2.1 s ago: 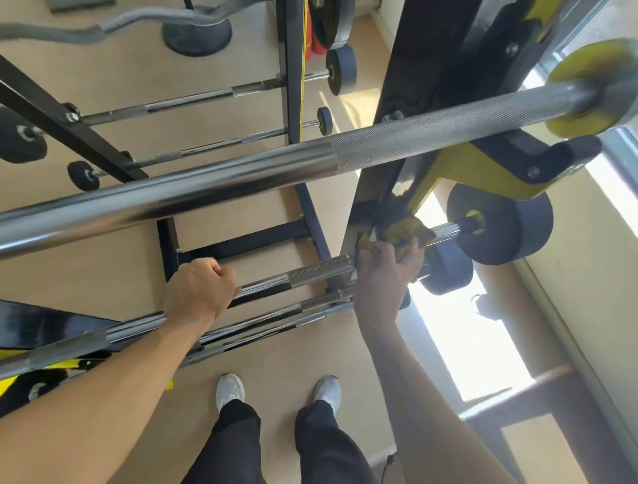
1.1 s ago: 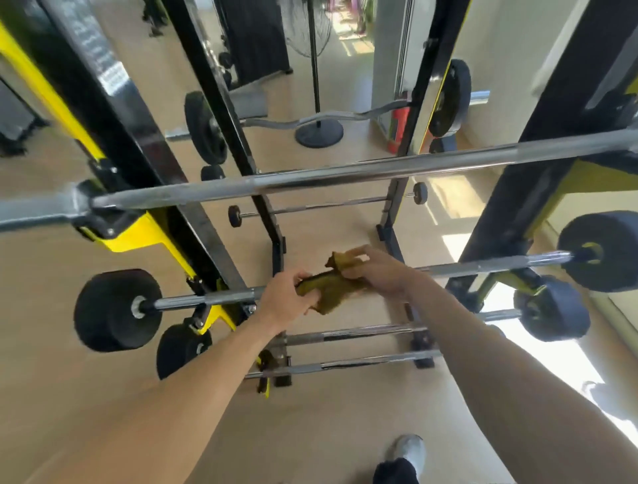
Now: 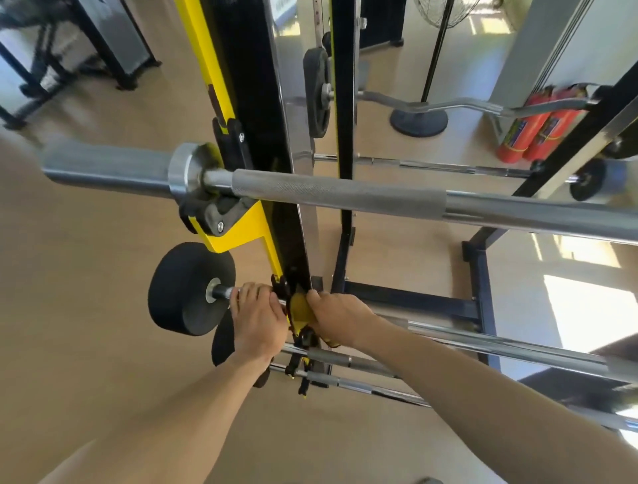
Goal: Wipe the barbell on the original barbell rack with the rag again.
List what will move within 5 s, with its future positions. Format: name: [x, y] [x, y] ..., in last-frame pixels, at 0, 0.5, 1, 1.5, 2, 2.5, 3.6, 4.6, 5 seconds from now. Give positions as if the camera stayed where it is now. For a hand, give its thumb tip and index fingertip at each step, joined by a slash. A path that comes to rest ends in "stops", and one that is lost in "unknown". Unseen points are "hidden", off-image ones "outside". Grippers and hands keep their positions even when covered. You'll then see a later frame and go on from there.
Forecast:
yellow and grey rag: [302, 311] [349, 329] [359, 324] [300, 314] [399, 337] [302, 321] [391, 336] [370, 336] [403, 402]
right hand: [310, 314]/[311, 299] [357, 331]/[360, 324] [366, 326]/[361, 309] [312, 318]/[312, 299] [410, 350]/[400, 317] [313, 311]/[310, 298] [385, 344]/[396, 328] [381, 337]/[372, 298] [400, 398]/[401, 409]

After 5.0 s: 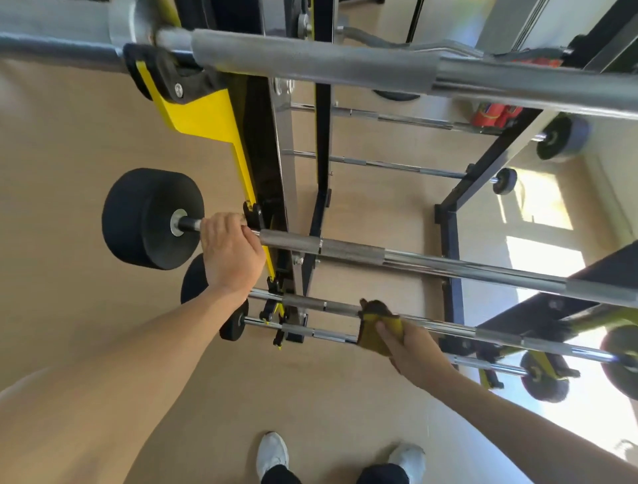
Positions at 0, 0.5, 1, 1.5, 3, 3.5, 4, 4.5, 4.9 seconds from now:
yellow and grey rag: [378, 327] [449, 321] [408, 298] [362, 327] [302, 308] [369, 331] [318, 306] [311, 308] [339, 315]
left hand: [243, 225]/[241, 223] [457, 355]/[437, 318] [374, 307]/[371, 309] [330, 295]/[325, 295] [283, 277]/[270, 283] stops
right hand: [375, 324]/[376, 334] [459, 315]/[438, 308] [407, 289]/[404, 291] [355, 325]/[358, 308] [285, 308]/[292, 289] [351, 327]/[361, 316] [313, 308]/[313, 292] [295, 299]/[300, 285] [328, 314]/[339, 302]

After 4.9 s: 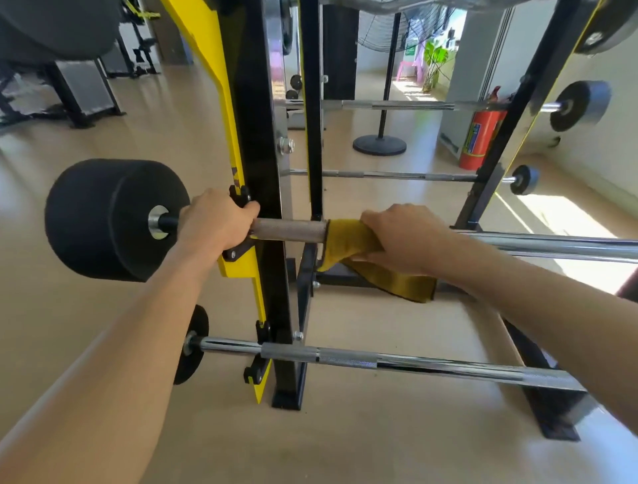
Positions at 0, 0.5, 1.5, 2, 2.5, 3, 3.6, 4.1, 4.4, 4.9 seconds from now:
yellow and grey rag: [367, 255] [291, 265] [351, 253] [281, 240] [577, 270] [614, 252] [636, 230] outside outside outside
left hand: [257, 202]/[236, 222] [257, 185]/[236, 220] [254, 188]/[236, 225] [256, 183]/[239, 173] [555, 204]/[526, 226] [586, 226]/[564, 244] [585, 226]/[565, 232] [577, 242]/[569, 239] [585, 239]/[569, 234] [591, 229]/[573, 235]
right hand: [346, 252]/[363, 234] [245, 241]/[264, 228] [340, 253]/[368, 237] [282, 240]/[291, 222] [582, 273]/[572, 241] [628, 216]/outside outside outside outside outside

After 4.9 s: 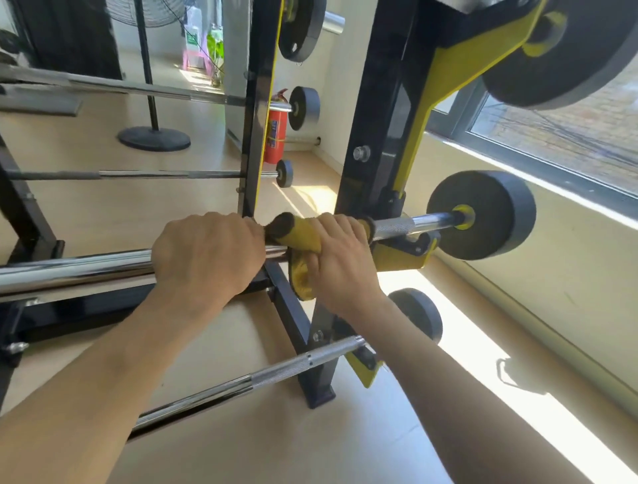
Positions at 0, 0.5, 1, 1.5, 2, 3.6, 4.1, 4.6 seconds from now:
yellow and grey rag: [302, 242] [287, 223] [286, 228] [362, 212] [338, 216] [369, 230] [276, 289] [357, 335]
left hand: [245, 226]/[237, 235] [248, 217]/[231, 249] [247, 214]/[233, 251] [246, 216]/[230, 253] [252, 213]/[233, 258] [251, 214]/[230, 255] [259, 214]/[232, 260] [243, 340]/[244, 342]
right hand: [302, 237]/[301, 239] [285, 224]/[291, 245] [291, 230]/[291, 240] [367, 215]/[360, 217] [327, 239]/[345, 234] [374, 237]/[367, 229] [303, 256]/[280, 258] [364, 316]/[357, 319]

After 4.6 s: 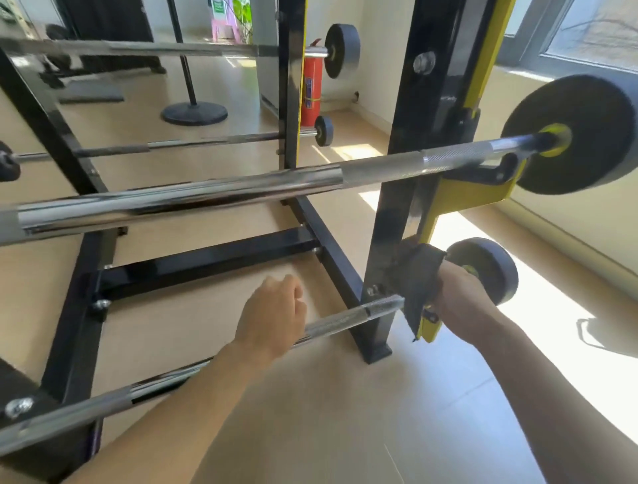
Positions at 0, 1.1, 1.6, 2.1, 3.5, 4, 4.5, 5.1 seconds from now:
yellow and grey rag: [419, 284] [387, 319] [407, 306] [395, 306] [361, 326] [386, 320] [319, 343] [291, 357]
left hand: [296, 292]/[297, 294] [277, 323]/[266, 341] [276, 322]/[263, 339] [277, 319]/[267, 335] [278, 323]/[269, 335] [277, 321]/[265, 336] [278, 322]/[266, 341] [276, 323]/[271, 339]
right hand: [426, 264]/[418, 266] [378, 317]/[373, 303] [421, 315]/[416, 297] [405, 293]/[403, 294] [355, 326]/[348, 311] [382, 316]/[380, 304] [320, 337]/[323, 326] [298, 342]/[293, 335]

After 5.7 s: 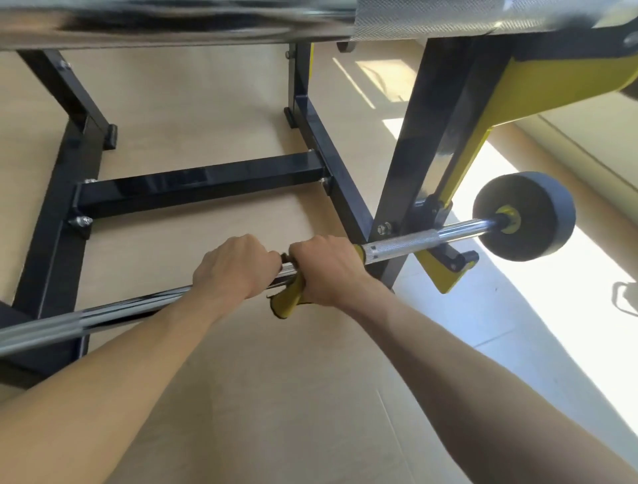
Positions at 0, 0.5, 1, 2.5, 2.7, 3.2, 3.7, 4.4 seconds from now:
yellow and grey rag: [293, 291] [406, 262] [288, 253] outside outside outside [35, 356] [37, 351]
left hand: [268, 249]/[259, 271] [262, 251]/[248, 270] [232, 250]/[228, 266] outside outside outside outside outside
right hand: [296, 280]/[301, 269] [403, 259]/[394, 237] [296, 238]/[280, 229] outside outside outside [23, 350]/[46, 337] [23, 341]/[45, 347]

